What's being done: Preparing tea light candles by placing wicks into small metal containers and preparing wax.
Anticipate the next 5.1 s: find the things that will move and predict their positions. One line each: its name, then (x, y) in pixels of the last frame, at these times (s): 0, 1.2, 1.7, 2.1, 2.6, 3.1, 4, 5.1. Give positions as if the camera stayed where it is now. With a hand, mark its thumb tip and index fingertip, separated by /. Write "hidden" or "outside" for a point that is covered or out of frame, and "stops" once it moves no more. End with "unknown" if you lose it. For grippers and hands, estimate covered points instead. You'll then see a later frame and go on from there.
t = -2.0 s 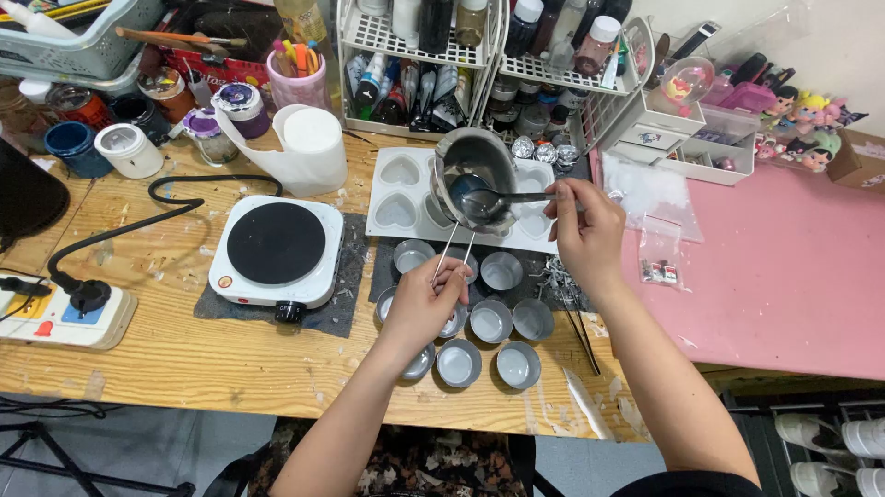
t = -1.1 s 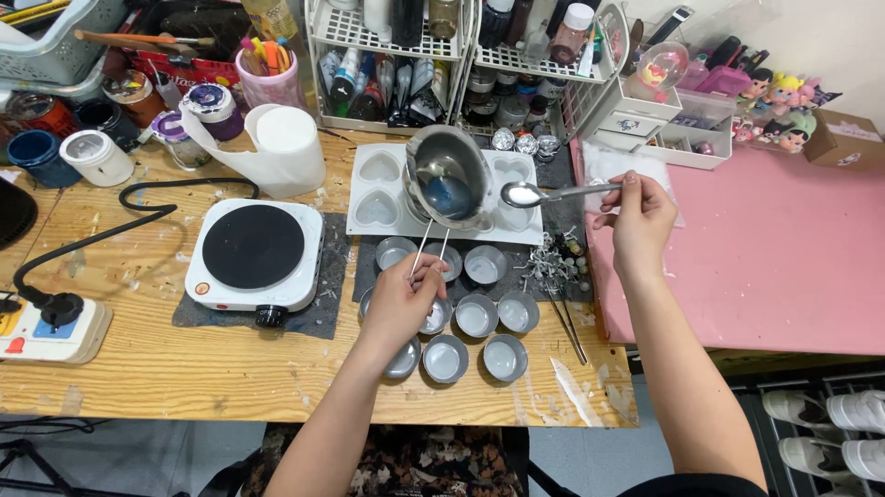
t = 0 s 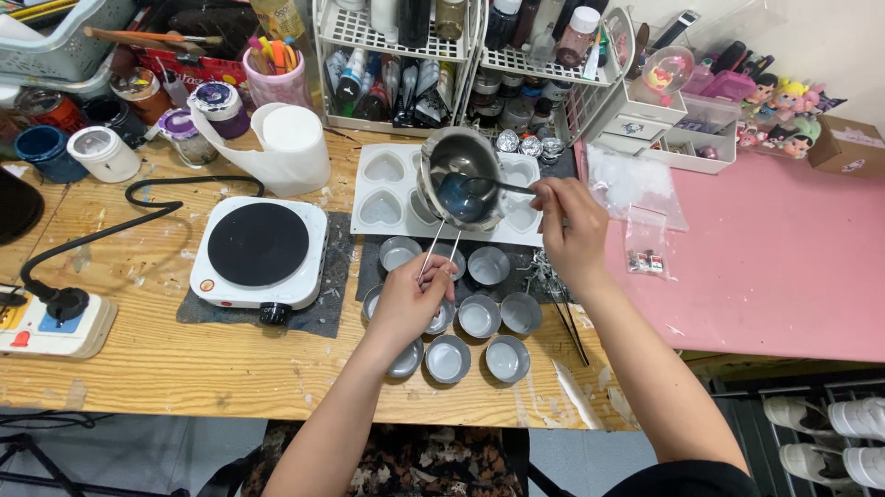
steel melting pot with wire handle: (460, 177) (446, 173) (444, 173) (442, 173) (438, 169) (399, 169) (385, 162) (344, 161)
metal spoon: (498, 185) (546, 169) (556, 166) (514, 164) (475, 194) (496, 168) (428, 157) (471, 153)
left hand: (448, 272)/(455, 272) (441, 265)/(450, 267) (440, 265)/(447, 267) (440, 264)/(447, 267) (434, 268)/(442, 267) (413, 260)/(420, 261) (401, 258)/(408, 258) (380, 252)/(388, 249)
right hand: (543, 187)/(537, 186) (624, 155)/(605, 163) (592, 165)/(585, 161) (585, 159)/(569, 160) (541, 163)/(523, 173) (576, 144)/(557, 153) (482, 159)/(471, 158) (537, 130)/(522, 138)

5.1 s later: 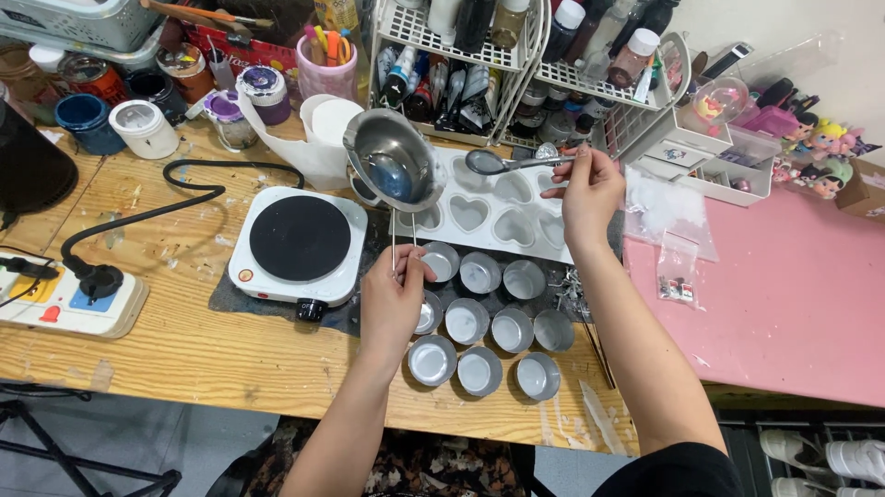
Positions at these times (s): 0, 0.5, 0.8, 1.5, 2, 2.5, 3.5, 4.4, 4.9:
steel melting pot with wire handle: (391, 160) (386, 162) (394, 162) (392, 176) (333, 172) (322, 174) (378, 190) (312, 192) (317, 196)
metal spoon: (512, 163) (509, 154) (460, 158) (434, 188) (468, 159) (463, 161) (420, 208) (462, 191) (441, 199)
left hand: (419, 255)/(425, 253) (414, 256)/(421, 255) (419, 257)/(427, 256) (409, 279)/(416, 281) (364, 283)/(374, 281) (355, 287)/(366, 285) (384, 311)/(393, 307) (336, 313)/(348, 309) (341, 315)/(352, 311)
right hand: (583, 147)/(565, 153) (552, 155)/(543, 151) (523, 159)/(507, 158) (514, 155)/(495, 163) (537, 138)/(517, 144) (509, 152)/(496, 152) (487, 193)/(472, 195) (534, 172)/(517, 176) (478, 213)/(469, 206)

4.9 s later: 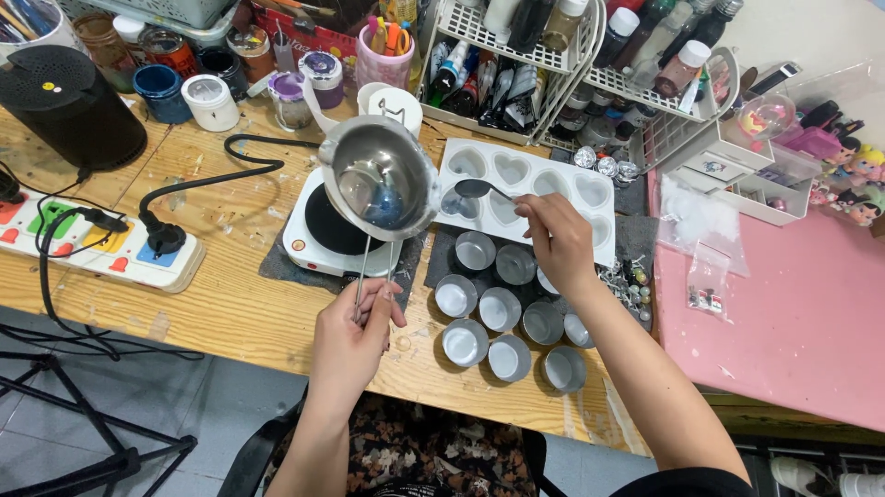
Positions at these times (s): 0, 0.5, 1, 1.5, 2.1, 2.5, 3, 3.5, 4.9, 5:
steel melting pot with wire handle: (379, 178) (439, 188) (477, 201) (450, 189) (434, 182) (484, 196) (531, 212) (494, 195) (410, 212) (382, 208)
metal spoon: (492, 192) (516, 183) (495, 225) (556, 190) (557, 200) (558, 189) (547, 237) (604, 215) (439, 249) (414, 243)
left hand: (390, 292)/(399, 290) (434, 296)/(441, 295) (458, 308)/(464, 305) (447, 296)/(453, 295) (434, 292)/(442, 292) (469, 299)/(475, 298) (506, 313)/(506, 314) (480, 301)/(484, 300) (392, 320)/(406, 321) (371, 312)/(386, 313)
right hand: (527, 208)/(518, 201) (603, 192)/(585, 188) (571, 206)/(550, 212) (649, 181)/(624, 186) (597, 216)/(588, 211) (653, 209)/(633, 203) (624, 226)/(603, 231) (696, 219)/(670, 220) (482, 287)/(476, 268) (454, 276)/(446, 253)

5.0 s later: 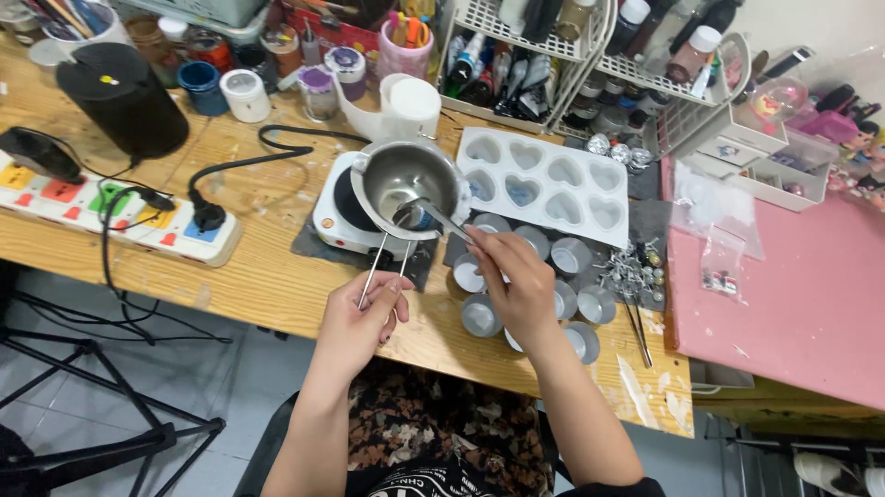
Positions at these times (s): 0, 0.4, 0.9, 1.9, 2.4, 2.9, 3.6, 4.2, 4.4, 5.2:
steel melting pot with wire handle: (409, 189) (402, 175) (486, 208) (540, 211) (572, 214) (577, 218) (520, 198) (389, 183) stops
metal spoon: (440, 218) (454, 188) (501, 241) (600, 256) (605, 273) (603, 274) (585, 272) (452, 175) (421, 190) (411, 206)
left hand: (398, 285)/(411, 287) (382, 286)/(394, 284) (440, 315)/(448, 309) (496, 295)/(485, 295) (501, 297)/(490, 294) (498, 298)/(487, 295) (486, 294)/(490, 295) (371, 273)/(384, 272) (361, 269)/(375, 271) (278, 257)/(351, 269)
right hand: (476, 249)/(469, 227) (490, 232)/(485, 216) (570, 248)/(556, 244) (652, 302)/(645, 288) (632, 300)/(629, 286) (638, 312)/(633, 299) (654, 301)/(637, 290) (499, 219)/(487, 201) (463, 233)/(441, 209) (490, 297)/(507, 257)

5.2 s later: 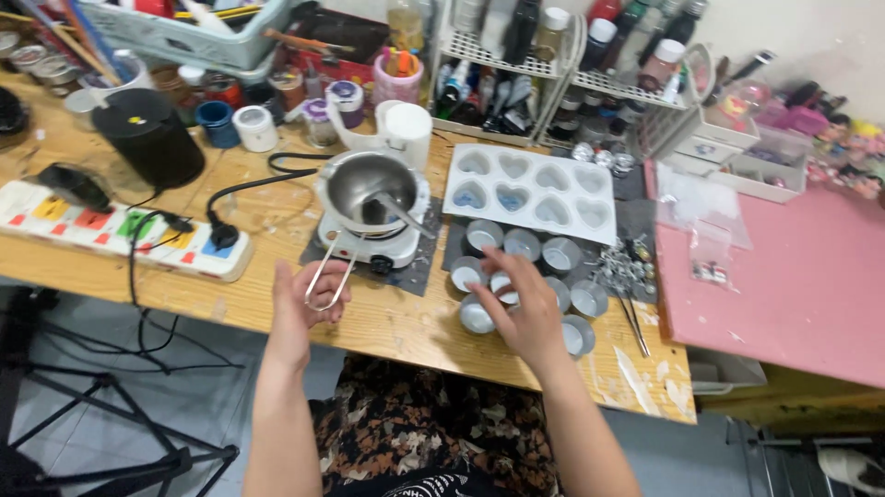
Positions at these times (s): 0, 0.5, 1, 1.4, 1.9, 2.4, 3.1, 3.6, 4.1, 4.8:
short candle wick with metal tab: hidden hidden hidden hidden (628, 263) (628, 261) (635, 266) (594, 272) (540, 248) (488, 230)
short candle wick with metal tab: hidden hidden hidden hidden hidden hidden (635, 264) (595, 273) (510, 206) hidden
left hand: (277, 263)/(346, 273) (394, 341)/(402, 356) (598, 297)/(597, 285) (616, 272)/(620, 268) (616, 258)/(614, 259) (612, 260)/(615, 264) (635, 278)/(634, 266) (595, 286)/(589, 274) (508, 211)/(513, 206) (480, 228)/(471, 229)
right hand: (472, 285)/(484, 246) (636, 340)/(639, 329) (630, 274)/(643, 255) (629, 279)/(639, 270) (636, 270)/(638, 263) (639, 270)/(640, 263) (645, 270)/(653, 265) (605, 279)/(605, 273) (553, 254)/(556, 246) (494, 236)/(495, 232)

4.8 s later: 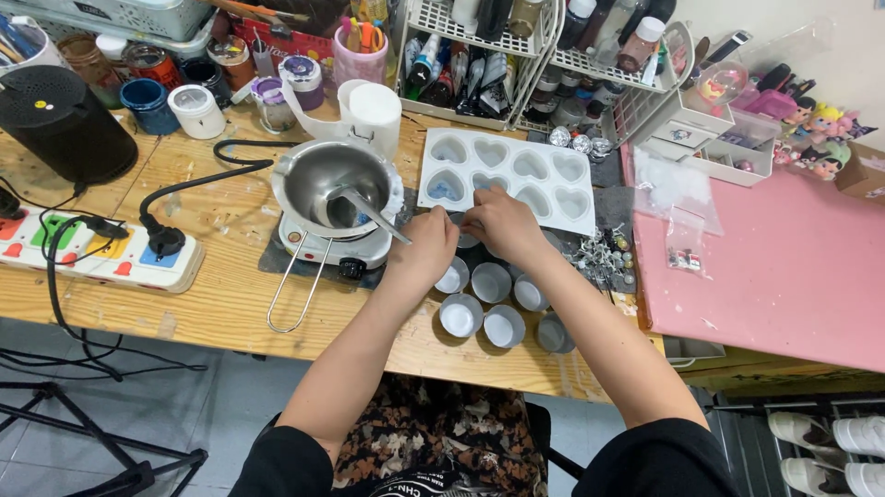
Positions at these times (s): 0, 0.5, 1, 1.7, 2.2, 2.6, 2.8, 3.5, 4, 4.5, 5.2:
short candle wick with metal tab: (460, 225) (462, 228) (498, 245) (498, 245) (498, 245) (498, 245) (498, 245) (498, 245) (498, 245) (498, 245) hidden
short candle wick with metal tab: hidden hidden hidden hidden hidden hidden hidden (583, 348) (544, 343) (518, 323) (443, 267)
short candle wick with metal tab: hidden hidden hidden hidden hidden hidden hidden (575, 349) (535, 341) (489, 319) (421, 298)
left hand: (452, 225)/(443, 226) (453, 226)/(443, 226) (459, 223)/(450, 225) (587, 294)/(582, 289) (570, 257)/(570, 259) (577, 246)/(573, 252) (595, 244)/(599, 248) (566, 361)/(577, 346) (526, 350)/(537, 332) (491, 336)/(497, 312) (419, 301)/(420, 294)
right hand: (467, 233)/(469, 228) (467, 233)/(469, 228) (600, 235)/(605, 224) (596, 305)/(600, 302) (595, 310)/(595, 302) (580, 333)/(585, 326) (594, 333)/(599, 329) (586, 353)/(593, 349) (553, 347)/(558, 341) (526, 331)/(528, 322) (451, 273)/(451, 268)

